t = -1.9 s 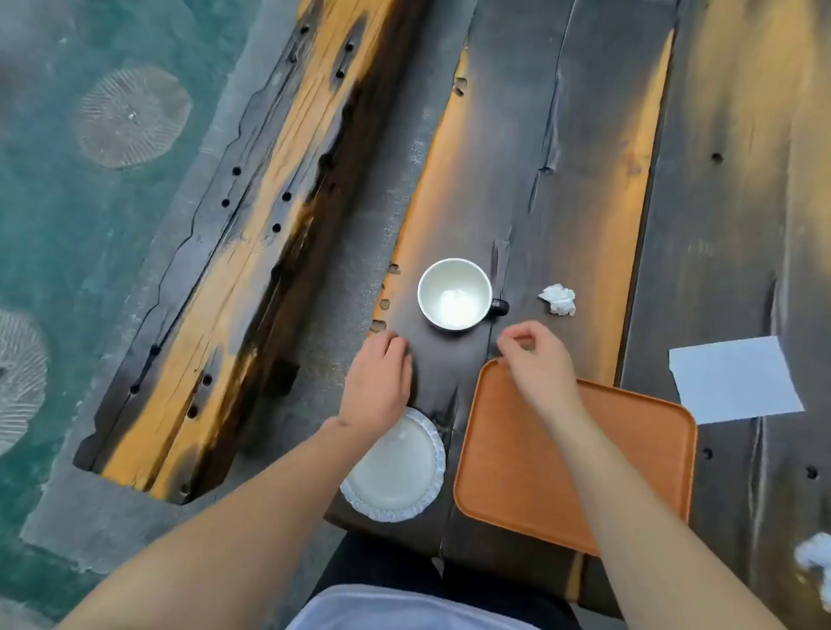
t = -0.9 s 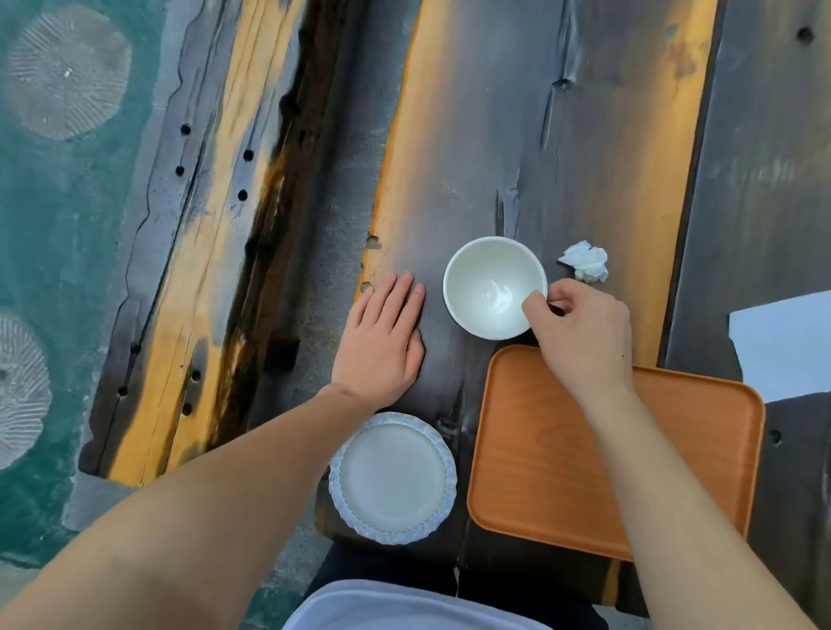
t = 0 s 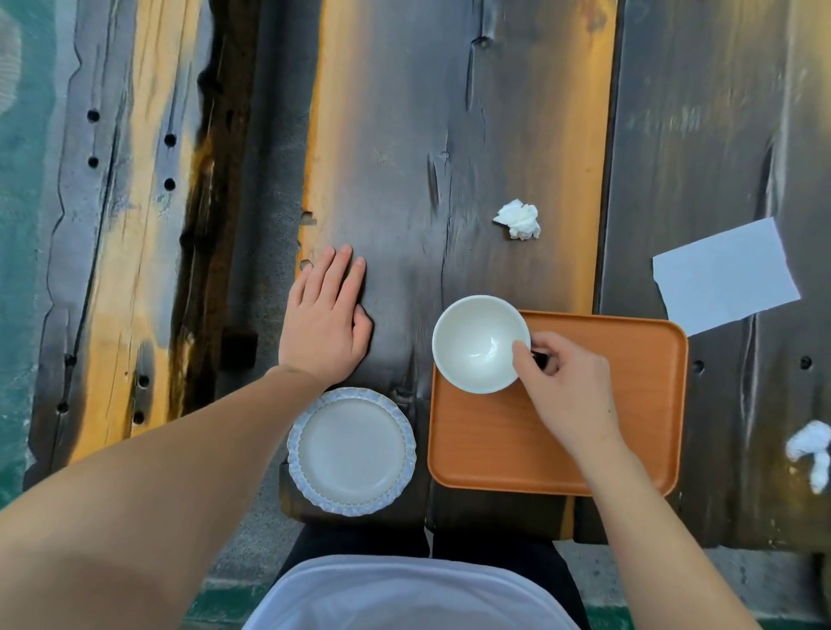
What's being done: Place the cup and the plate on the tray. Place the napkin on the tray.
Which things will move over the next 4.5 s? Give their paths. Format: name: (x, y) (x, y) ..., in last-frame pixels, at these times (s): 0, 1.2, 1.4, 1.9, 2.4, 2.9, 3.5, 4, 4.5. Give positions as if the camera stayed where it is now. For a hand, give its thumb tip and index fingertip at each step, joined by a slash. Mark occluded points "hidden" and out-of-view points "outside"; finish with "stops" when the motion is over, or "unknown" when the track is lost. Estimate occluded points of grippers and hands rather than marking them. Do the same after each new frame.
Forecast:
white plate with blue patterned rim: (351, 451) (351, 451) (351, 451) (348, 460) (484, 461) (495, 441) stops
crumpled white tissue ball: (518, 220) (518, 220) (518, 220) (518, 220) (518, 220) (518, 220) (518, 220) (517, 220) (566, 261)
left hand: (356, 302)/(353, 257) (356, 304)/(352, 259) (354, 303)/(352, 258) (355, 304)/(353, 259) (356, 305)/(353, 259) (357, 306)/(352, 261) (392, 321)/(388, 275) stops
right hand: (518, 348)/(513, 347) (388, 431)/(404, 390) (387, 414)/(398, 384) (385, 434)/(385, 418) (529, 425)/(520, 419) (542, 409)/(536, 403) (565, 333)/(566, 314) (521, 236)/(518, 208) (569, 275)/(569, 258)

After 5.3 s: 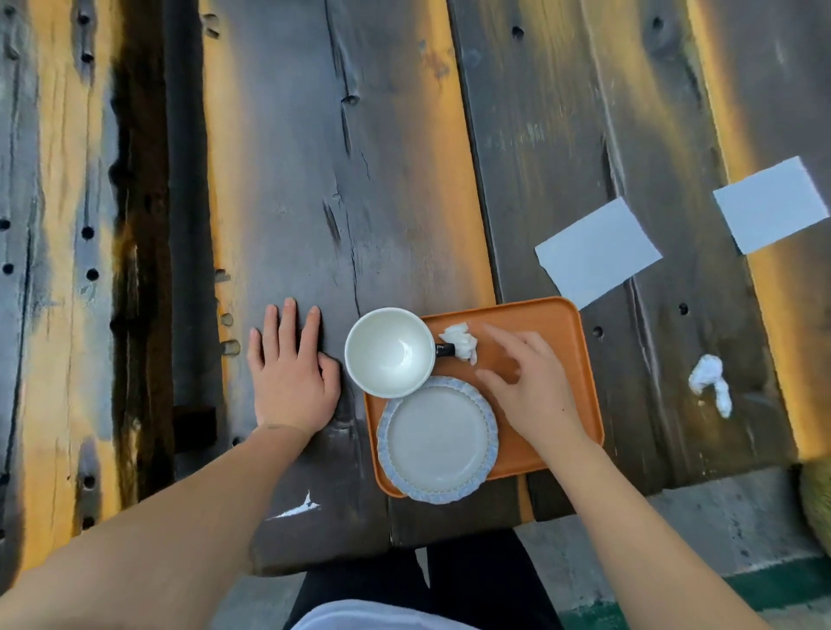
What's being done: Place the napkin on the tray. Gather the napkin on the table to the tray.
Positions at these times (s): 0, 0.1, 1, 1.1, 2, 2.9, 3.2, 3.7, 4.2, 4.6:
white paper napkin: (597, 253) (597, 253) (597, 253) (597, 253) (597, 253) (606, 242) (591, 246) (593, 246) (635, 288) (570, 420)
white paper napkin: (771, 205) (771, 205) (771, 205) (771, 205) (771, 205) (760, 207) (756, 207) (762, 209) (768, 265) (711, 369)
left hand: (320, 354)/(308, 312) (321, 354)/(310, 315) (332, 557)/(339, 584) (388, 581)/(392, 600) (644, 487)/(642, 492) (613, 250)/(576, 251) (595, 243)/(569, 259) (585, 254)/(577, 261) (608, 290)/(610, 285) (532, 412)/(544, 411)
right hand: (477, 370)/(483, 327) (507, 402)/(524, 362) outside outside (788, 612)/(774, 614) (784, 198)/(787, 196) (769, 194)/(778, 195) (777, 200)/(782, 205) (801, 251)/(795, 247) (750, 368)/(758, 373)

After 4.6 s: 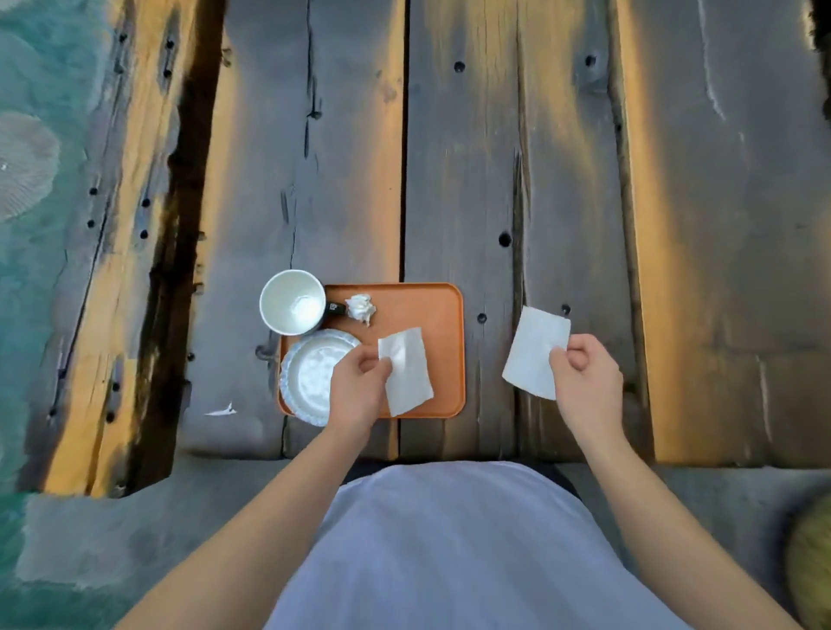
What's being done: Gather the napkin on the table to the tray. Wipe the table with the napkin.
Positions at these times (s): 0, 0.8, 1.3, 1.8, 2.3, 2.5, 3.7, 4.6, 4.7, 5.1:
white paper napkin: (405, 370) (437, 377) (421, 372) (415, 383) stops
white paper napkin: (536, 352) (488, 390) (478, 387) (433, 382) (419, 366) (404, 367) (415, 379) (632, 342) (601, 337) (573, 390)
left hand: (383, 362)/(387, 360) (409, 359)/(412, 369) (394, 351)/(387, 349) (386, 238)/(383, 219) (390, 224)/(386, 197) (391, 224)/(388, 197) (461, 224)/(458, 205) (504, 235)/(496, 205) stops
right hand: (554, 351)/(553, 353) (503, 381)/(500, 374) (491, 378)/(488, 374) (447, 376)/(438, 374) (426, 361)/(417, 356) (421, 358)/(416, 359) (436, 365)/(441, 365) (636, 355)/(633, 340) (598, 366)/(602, 334) (556, 417)/(561, 383)

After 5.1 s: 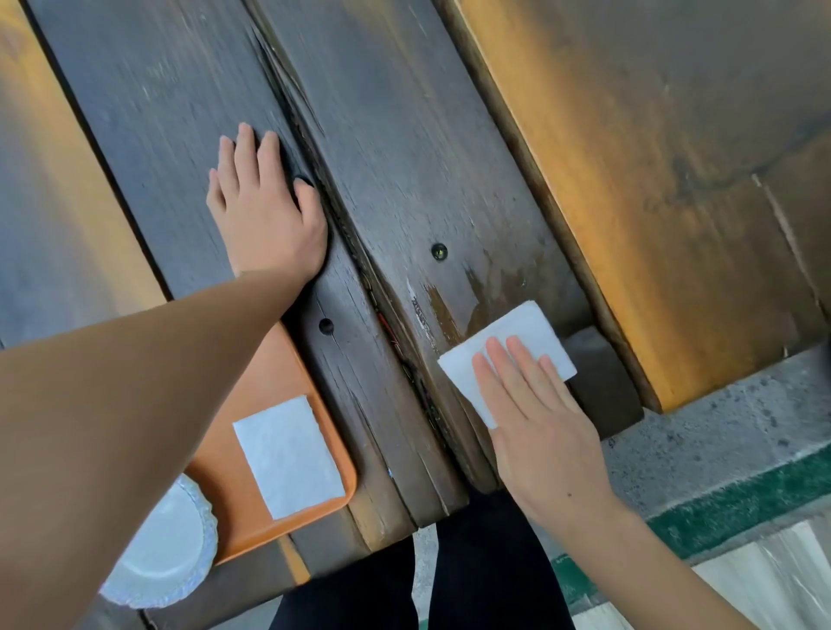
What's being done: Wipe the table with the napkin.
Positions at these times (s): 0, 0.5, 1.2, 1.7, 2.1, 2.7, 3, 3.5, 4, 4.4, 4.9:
white paper napkin: (506, 360) (497, 380) (448, 365) (512, 333) (456, 192) (522, 401) (502, 186) (510, 456) (501, 226) (536, 437) (500, 403)
right hand: (496, 415)/(484, 358) (507, 401)/(504, 372) (481, 372)/(450, 361) (543, 333)/(514, 333) (490, 201)/(463, 194) (533, 414)/(515, 401) (545, 189)/(521, 182) (563, 448)/(518, 434) (547, 225)/(512, 222) (579, 447)/(551, 421) (531, 412)/(525, 412)

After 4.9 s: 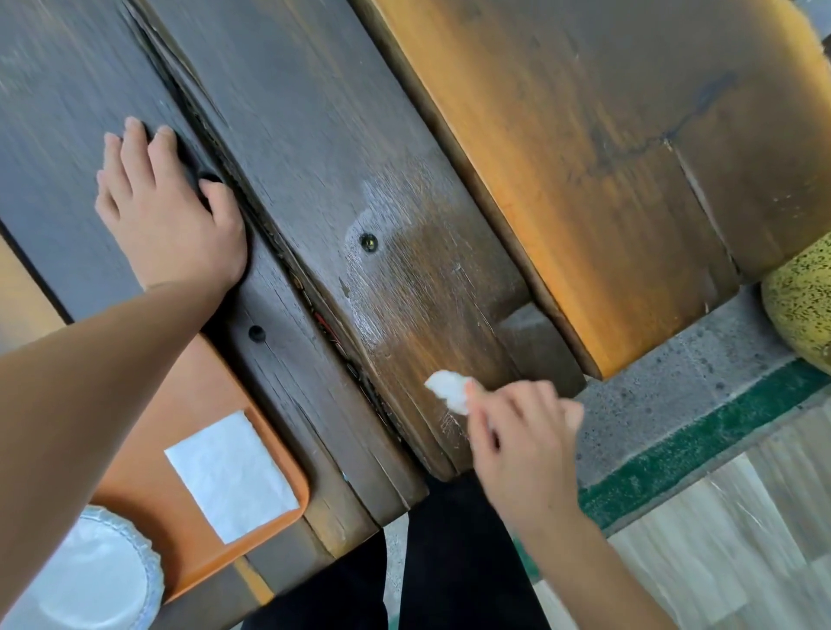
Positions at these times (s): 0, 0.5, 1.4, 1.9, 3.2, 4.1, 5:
white paper napkin: (449, 390) (424, 422) (452, 343) (398, 184) (384, 318) (476, 444) (503, 422)
right hand: (480, 395)/(475, 396) (449, 432)/(438, 420) (469, 349)/(455, 331) (398, 181)/(399, 180) (416, 314)/(403, 317) (489, 446)/(485, 443) (516, 424)/(513, 418)

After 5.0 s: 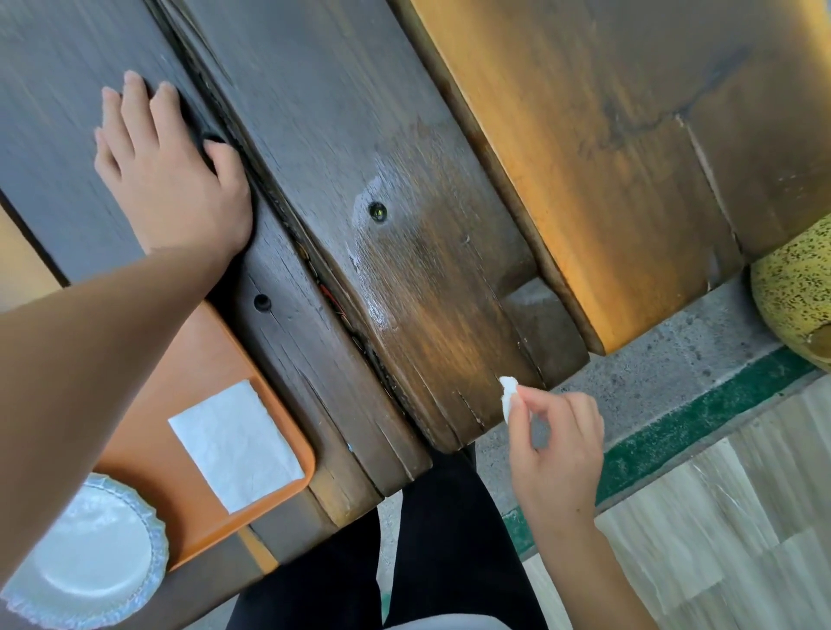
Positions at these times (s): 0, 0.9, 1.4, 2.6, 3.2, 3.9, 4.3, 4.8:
white paper napkin: (508, 395) (394, 306) (430, 147) (448, 236) (401, 351) (163, 388) (168, 388) (175, 377)
left hand: (203, 143)/(159, 94) (205, 146)/(160, 95) (203, 146)/(162, 95) (203, 146)/(161, 95) (151, 131)/(141, 100) outside outside outside
right hand: (521, 396)/(517, 392) (414, 297)/(409, 313) (441, 133)/(432, 135) (490, 222)/(450, 219) (419, 349)/(398, 338) (160, 393)/(155, 386) (163, 395)/(150, 385) (216, 370)/(213, 331)

